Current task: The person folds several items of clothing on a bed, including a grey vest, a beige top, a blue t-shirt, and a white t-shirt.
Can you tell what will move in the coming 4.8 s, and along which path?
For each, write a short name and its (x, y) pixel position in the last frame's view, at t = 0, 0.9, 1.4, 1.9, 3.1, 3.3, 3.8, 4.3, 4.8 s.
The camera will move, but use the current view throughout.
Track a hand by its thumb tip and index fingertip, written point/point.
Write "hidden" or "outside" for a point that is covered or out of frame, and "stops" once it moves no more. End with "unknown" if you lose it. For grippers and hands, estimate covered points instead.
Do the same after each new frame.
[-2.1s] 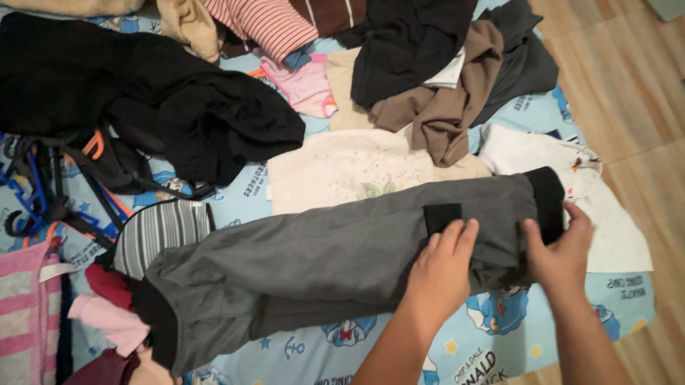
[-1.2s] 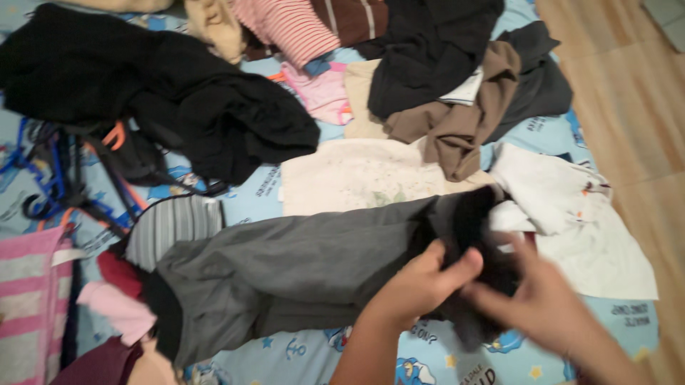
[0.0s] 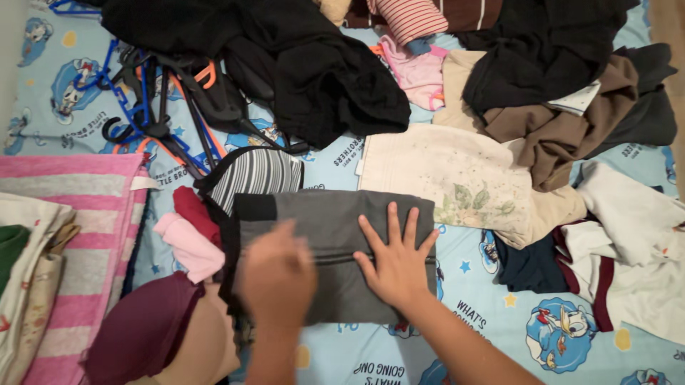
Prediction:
grey zip vest with black collar: (334, 257) (353, 238) (389, 246) (387, 233) (23, 271) (88, 275) (109, 277) (139, 262) (126, 265)
left hand: (298, 242)/(281, 222) (260, 220)/(327, 211) (329, 219)/(344, 214) (338, 224)/(350, 210) outside outside outside outside outside
right hand: (357, 255)/(363, 219) (399, 349)/(330, 302) (423, 363)/(389, 345) (425, 219)/(431, 207) outside outside/(7, 256) outside outside outside

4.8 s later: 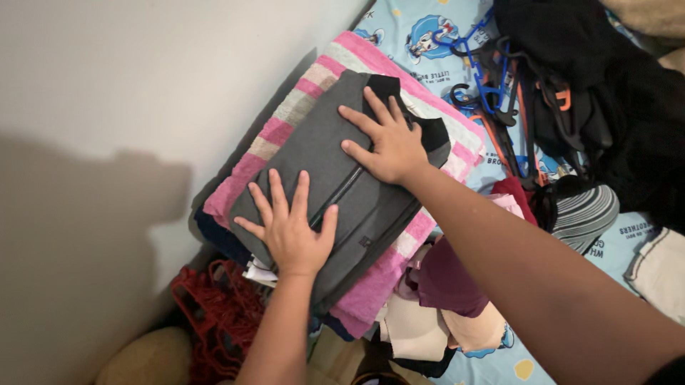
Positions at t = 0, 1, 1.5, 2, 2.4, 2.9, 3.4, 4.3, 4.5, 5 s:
grey zip vest with black collar: (337, 187) (334, 185) (321, 186) (367, 172) stops
white floral cloth: (661, 273) (661, 273) (661, 273) (661, 273) (661, 273) (661, 273) (679, 261) outside outside (635, 254)
left hand: (333, 208)/(305, 174) (325, 281)/(287, 185) (304, 289)/(262, 196) unknown
right hand: (345, 150)/(343, 112) (348, 137)/(347, 99) (513, 224)/(532, 190) outside outside outside outside outside outside outside

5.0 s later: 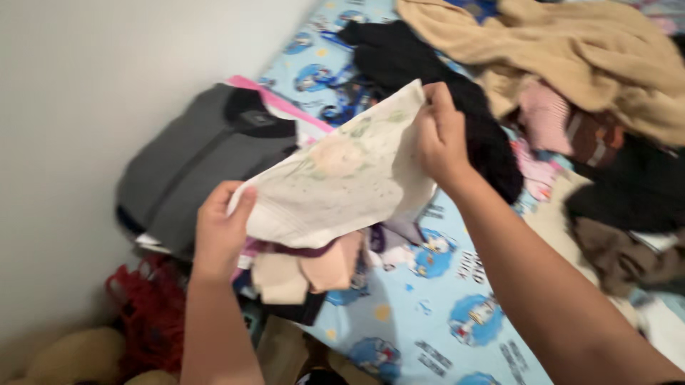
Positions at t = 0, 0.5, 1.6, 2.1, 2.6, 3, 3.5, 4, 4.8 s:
white floral cloth: (342, 176) (219, 217) (192, 189) (192, 189) hidden hidden hidden hidden hidden
beige top: (557, 219) (557, 219) (557, 219) (557, 219) (557, 219) (557, 219) (559, 259) (517, 276) (503, 294)
left hand: (256, 193)/(257, 197) (120, 238)/(99, 232) (160, 214)/(110, 203) (365, 202)/(340, 165) (509, 256)/(501, 217) (550, 314)/(566, 278) (543, 305)/(547, 298) (468, 335)/(470, 329) (431, 250)/(436, 241)
right hand: (425, 109)/(419, 100) (266, 150)/(248, 140) (280, 172)/(282, 141) (464, 243)/(484, 217) (560, 307)/(585, 286) (552, 323)/(570, 299) (562, 318)/(569, 301) (474, 366)/(469, 352) (514, 352)/(496, 322)

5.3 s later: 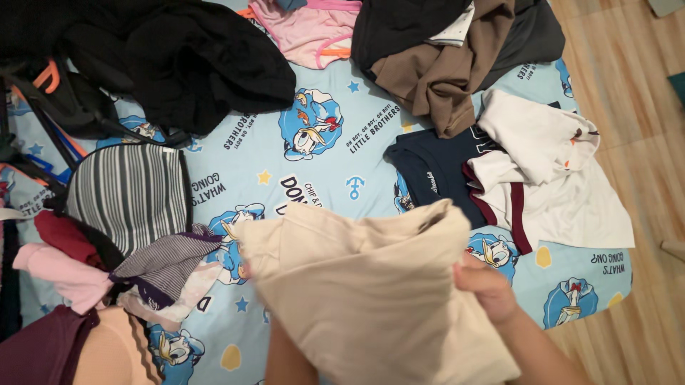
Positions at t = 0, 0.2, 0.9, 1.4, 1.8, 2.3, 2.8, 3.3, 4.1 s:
beige top: (369, 294) (383, 276) (368, 208) (367, 210) (382, 214) (452, 220) (500, 251) outside outside
left hand: (295, 231)/(301, 211) (274, 252)/(281, 220) (307, 237)/(289, 250) (315, 241)/(303, 234) (307, 243)/(299, 229) (366, 269)/(360, 248) (438, 255)/(437, 245) outside outside
right hand: (456, 274)/(412, 244) (484, 246)/(448, 223) (357, 240)/(346, 237) (363, 243)/(347, 239) (480, 213)/(468, 214) (378, 248)/(382, 231) (452, 284)/(448, 264) outside outside

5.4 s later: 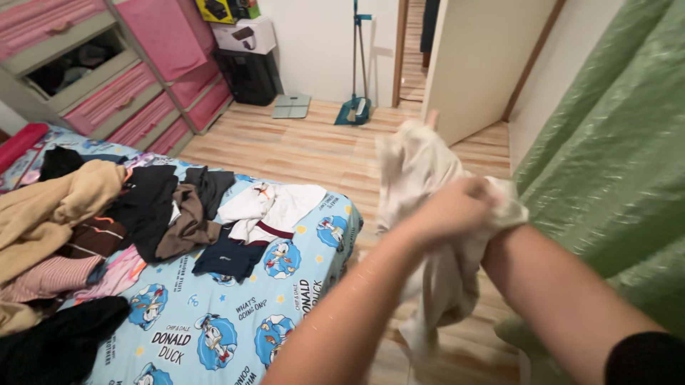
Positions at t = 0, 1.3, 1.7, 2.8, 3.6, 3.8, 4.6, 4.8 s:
beige top: (433, 214) (372, 229) (435, 219) (402, 247) (426, 199) (428, 208) (417, 246) (387, 228)
left hand: (474, 201)/(475, 199) (353, 202)/(359, 190) (336, 213)/(343, 216) (436, 176)/(434, 187) (394, 180)/(384, 148) (404, 186)/(402, 158) (364, 173)/(372, 170) (299, 175)/(306, 178)
right hand: (397, 179)/(391, 174) (395, 119)/(393, 132) (526, 67)/(529, 66) (388, 192)/(381, 186) (410, 171)/(404, 167) (414, 164)/(408, 161) (390, 203)/(384, 202) (411, 220)/(406, 223)

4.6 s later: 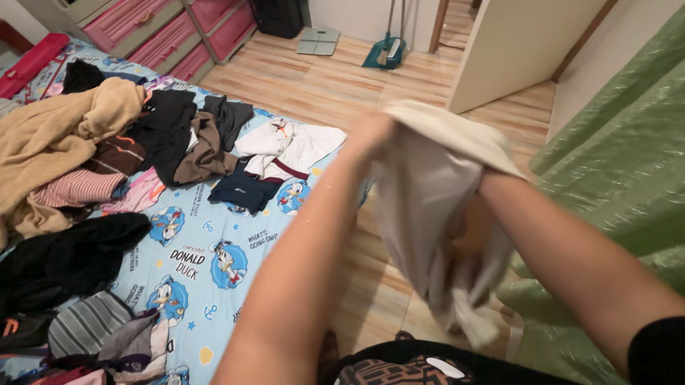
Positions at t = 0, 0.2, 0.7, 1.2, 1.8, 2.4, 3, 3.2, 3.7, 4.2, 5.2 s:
beige top: (439, 203) (410, 182) (409, 163) (406, 188) (416, 153) (426, 191) (472, 153) (474, 143) (505, 201) (450, 175) (445, 191)
left hand: (394, 118)/(403, 116) (323, 115)/(330, 120) (288, 135)/(300, 132) (426, 110)/(443, 121) (381, 21)/(397, 35) (321, 126)/(317, 144) (476, 153)/(444, 107) (457, 112)/(469, 117) (578, 95)/(596, 104) (444, 137)/(437, 131) (465, 116)/(461, 125)
right hand: (416, 156)/(410, 155) (436, 177)/(430, 179) (584, 83)/(587, 76) (410, 183)/(409, 166) (477, 206)/(470, 206) (528, 153)/(513, 154) (504, 74)/(459, 84) (506, 89)/(478, 81) (461, 138)/(438, 135) (462, 137)/(435, 134) (441, 132)/(422, 127)

